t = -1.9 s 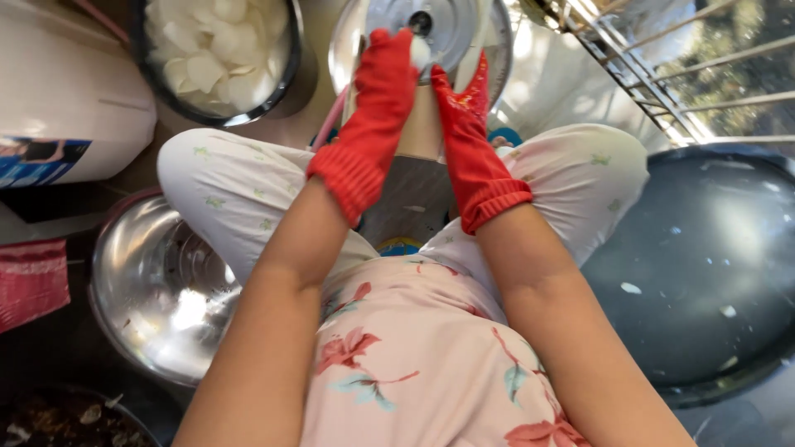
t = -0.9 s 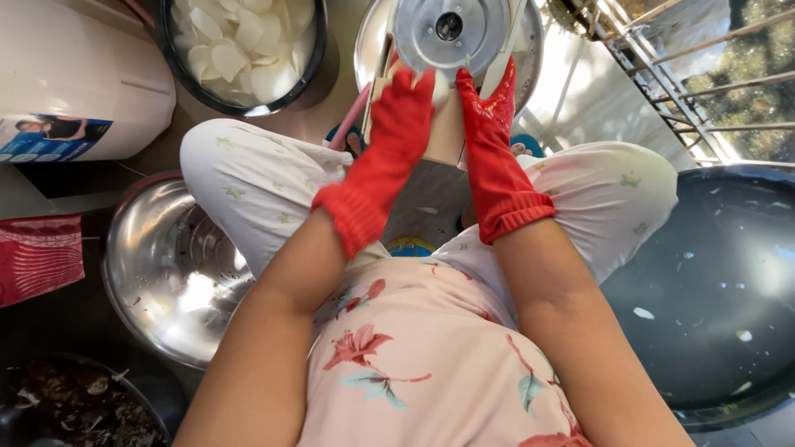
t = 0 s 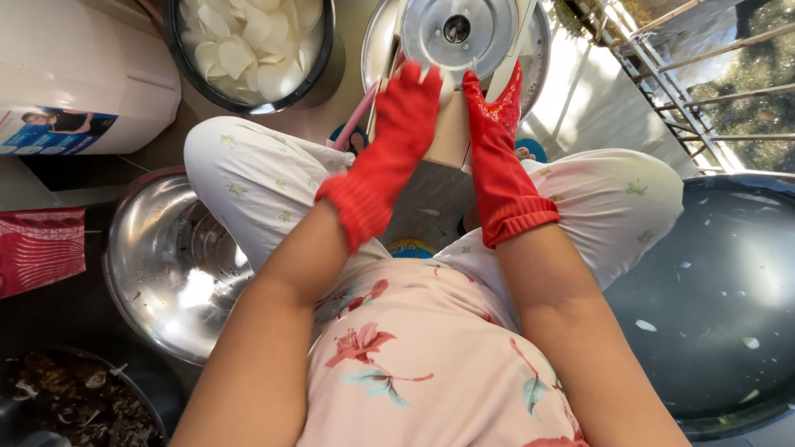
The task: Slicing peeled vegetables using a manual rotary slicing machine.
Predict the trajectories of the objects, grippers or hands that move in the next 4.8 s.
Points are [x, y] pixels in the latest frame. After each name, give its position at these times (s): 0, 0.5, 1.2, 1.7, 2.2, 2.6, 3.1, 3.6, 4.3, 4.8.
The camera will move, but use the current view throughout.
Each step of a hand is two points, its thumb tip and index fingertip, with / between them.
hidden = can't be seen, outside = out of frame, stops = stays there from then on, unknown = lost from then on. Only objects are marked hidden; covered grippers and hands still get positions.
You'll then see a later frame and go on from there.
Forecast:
peeled white vegetable piece: [443, 86] [440, 99] [459, 62] [461, 58] [463, 57] [462, 59] [464, 55] [463, 63] [437, 106] [456, 53]
left hand: [424, 99]/[431, 70] [423, 110]/[430, 86] [431, 79]/[447, 43] [438, 71]/[442, 36] [445, 61]/[445, 43] [442, 71]/[445, 38] [447, 62]/[447, 43] [446, 72]/[448, 46] [428, 113]/[427, 86] [439, 66]/[439, 35]

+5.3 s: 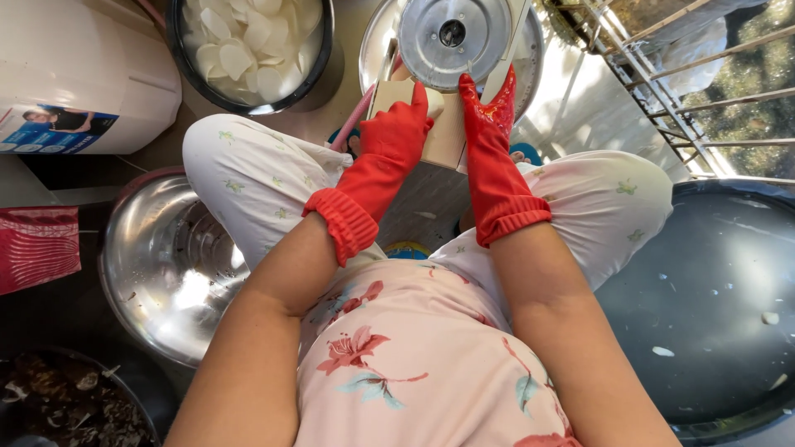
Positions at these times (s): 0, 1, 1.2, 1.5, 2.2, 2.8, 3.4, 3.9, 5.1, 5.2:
peeled white vegetable piece: [434, 103] [433, 111] [437, 120] [441, 131] [435, 109] [422, 96] [434, 114] stops
left hand: [430, 123]/[419, 84] [431, 131]/[422, 98] [454, 70]/[449, 32] [407, 113]/[411, 91] [443, 114]/[438, 62] [435, 106]/[418, 87] [433, 122]/[430, 97] [429, 123]/[431, 104] [442, 90]/[446, 66] [437, 119]/[436, 105]

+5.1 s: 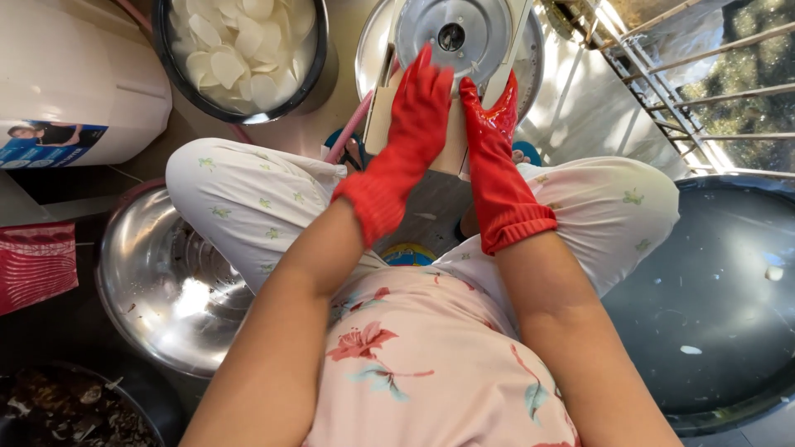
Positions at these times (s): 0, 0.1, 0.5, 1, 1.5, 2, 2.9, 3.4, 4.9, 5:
peeled white vegetable piece: [438, 125] [439, 124] hidden hidden hidden hidden [455, 89] [449, 71] [435, 115] [437, 112]
left hand: [444, 94]/[449, 71] [440, 125]/[439, 111] [440, 113]/[442, 95] [432, 126]/[434, 115] [437, 112]/[441, 96] [441, 92]/[451, 75] [437, 91]/[452, 73] [449, 75]/[440, 69] [430, 110]/[440, 85] [425, 117]/[440, 93]

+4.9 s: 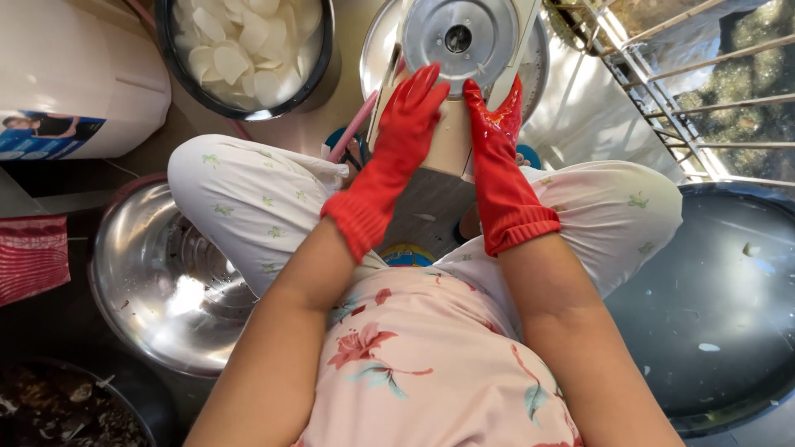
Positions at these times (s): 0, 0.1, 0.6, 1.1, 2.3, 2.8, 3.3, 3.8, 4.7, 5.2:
peeled white vegetable piece: [440, 115] [441, 112] [448, 96] hidden [456, 58] [450, 85] hidden hidden hidden hidden
left hand: [435, 110]/[446, 85] [430, 117]/[446, 93] [432, 97]/[454, 73] [451, 86]/[467, 75] [444, 68]/[460, 56] [460, 88]/[454, 54] [433, 96]/[430, 103] [429, 123]/[435, 132] [457, 102]/[459, 70] [471, 91]/[466, 54]

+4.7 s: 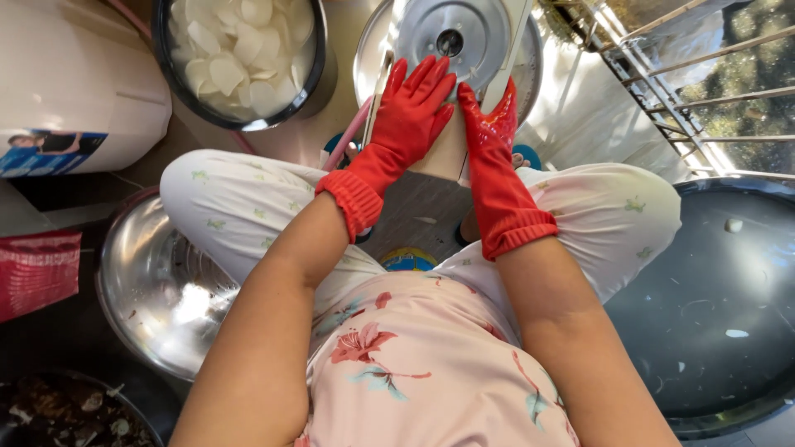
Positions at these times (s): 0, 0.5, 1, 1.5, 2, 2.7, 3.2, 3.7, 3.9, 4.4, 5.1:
left hand: [454, 104]/[455, 72] [468, 93]/[461, 55] [471, 69]/[461, 29] [478, 61]/[477, 13] [465, 93]/[460, 50] [469, 71]/[464, 27] [466, 49]/[461, 10] [462, 38]/outside [447, 123]/[452, 82] [454, 118]/[458, 75] [464, 56]/[463, 16]

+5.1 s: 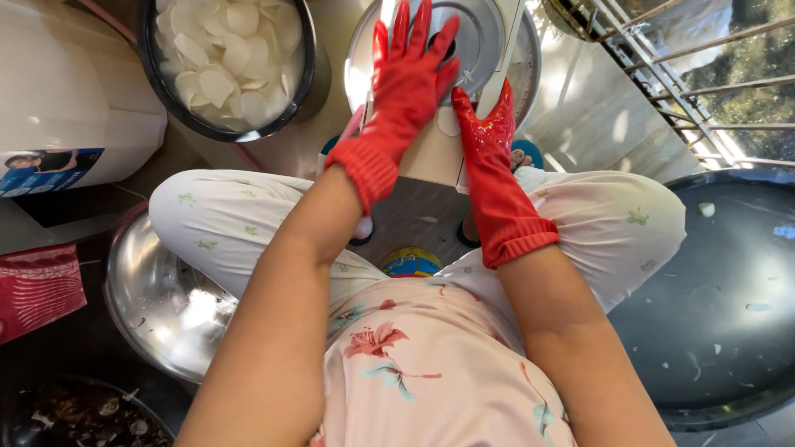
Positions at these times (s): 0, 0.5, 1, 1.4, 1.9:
left hand: [458, 58]/[455, 16] [449, 89]/[448, 46] [443, 114]/[440, 70] [446, 88]/[434, 42] [437, 97]/[425, 54]

